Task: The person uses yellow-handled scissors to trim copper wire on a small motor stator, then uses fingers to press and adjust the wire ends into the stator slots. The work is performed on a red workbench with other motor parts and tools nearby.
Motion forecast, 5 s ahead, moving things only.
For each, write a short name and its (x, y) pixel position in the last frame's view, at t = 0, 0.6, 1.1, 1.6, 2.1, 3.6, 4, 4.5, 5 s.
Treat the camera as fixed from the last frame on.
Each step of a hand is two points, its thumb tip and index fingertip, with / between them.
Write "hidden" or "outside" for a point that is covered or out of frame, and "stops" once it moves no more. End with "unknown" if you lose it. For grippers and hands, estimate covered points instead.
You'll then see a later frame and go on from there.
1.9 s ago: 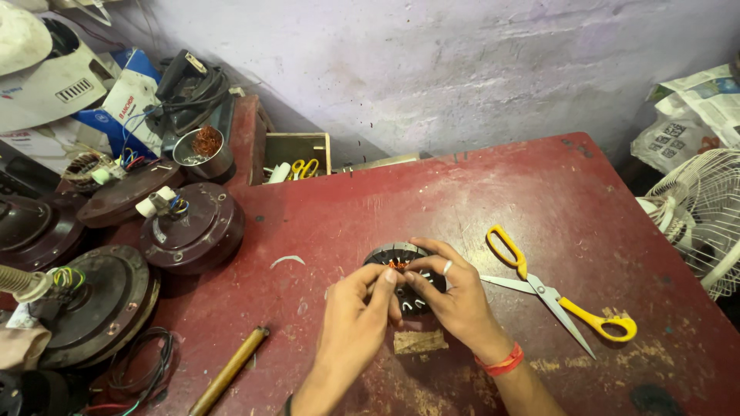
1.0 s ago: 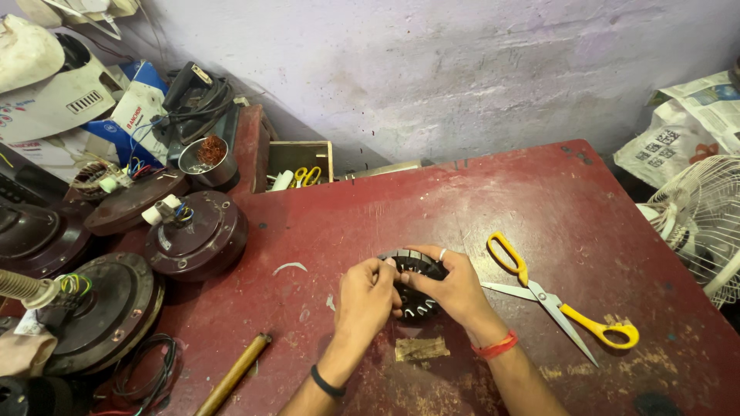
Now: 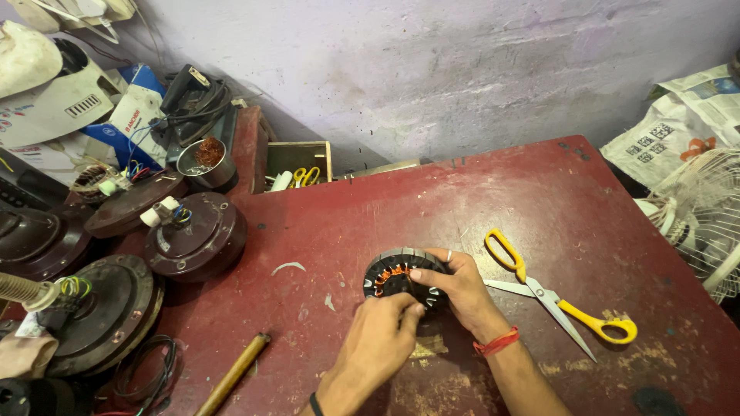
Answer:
left hand: (418, 306)/(418, 308) (390, 319)/(402, 314) (430, 412)/(441, 414) (397, 278)/(410, 293) (400, 255)/(407, 281) (397, 303)/(408, 302) (394, 314)/(408, 308) (399, 291)/(400, 278) (409, 290)/(414, 268)

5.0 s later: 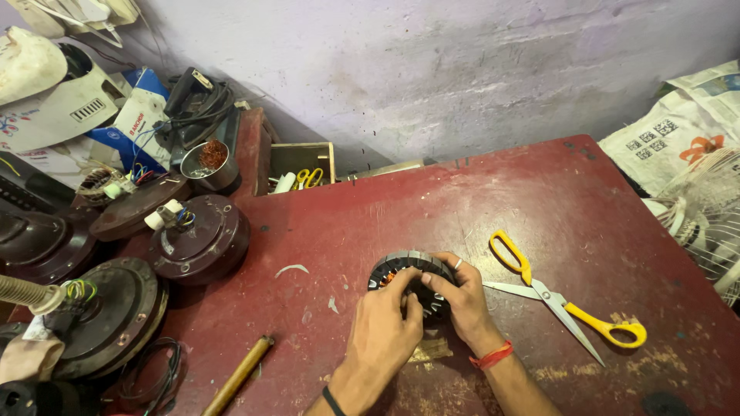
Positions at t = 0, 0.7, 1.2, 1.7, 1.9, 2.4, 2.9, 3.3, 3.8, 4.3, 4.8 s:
black motor stator with copper windings: (410, 287) (408, 287) (410, 285) (410, 286) (414, 285) (417, 284) (408, 288) (409, 291) (412, 303) (405, 293) (404, 291)
left hand: (412, 296)/(416, 273) (402, 335)/(410, 325) outside (403, 282)/(415, 300) (408, 265)/(419, 284) (408, 254)/(417, 279) (430, 329)/(439, 340) (428, 369)/(443, 389) (389, 273)/(406, 293) (396, 264)/(404, 295) (392, 269)/(404, 301)
right hand: (426, 278)/(424, 263) (424, 275)/(420, 267) (424, 279)/(414, 262) (417, 278)/(419, 269) (421, 275)/(434, 257) (423, 272)/(427, 247) (420, 271)/(426, 252) (424, 275)/(426, 263) (426, 290)/(425, 286) (423, 277)/(427, 261) (413, 280)/(418, 253)

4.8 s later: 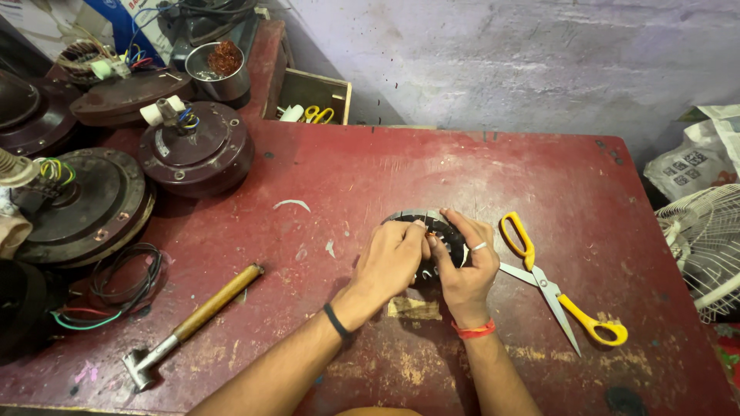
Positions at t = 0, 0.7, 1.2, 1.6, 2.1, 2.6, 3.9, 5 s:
left hand: (417, 221)/(420, 256) (428, 227)/(422, 252) (432, 211)/(426, 230) (428, 225)/(423, 243) (411, 263)/(419, 271) (404, 277)/(411, 293) (431, 230)/(425, 216) (427, 230)/(423, 213)
right hand: (433, 238)/(447, 211) (433, 236)/(432, 215) (435, 232)/(444, 210) (434, 233)/(432, 214) (449, 228)/(432, 225) (441, 235)/(434, 227) (440, 233)/(435, 223) (434, 230)/(432, 225)

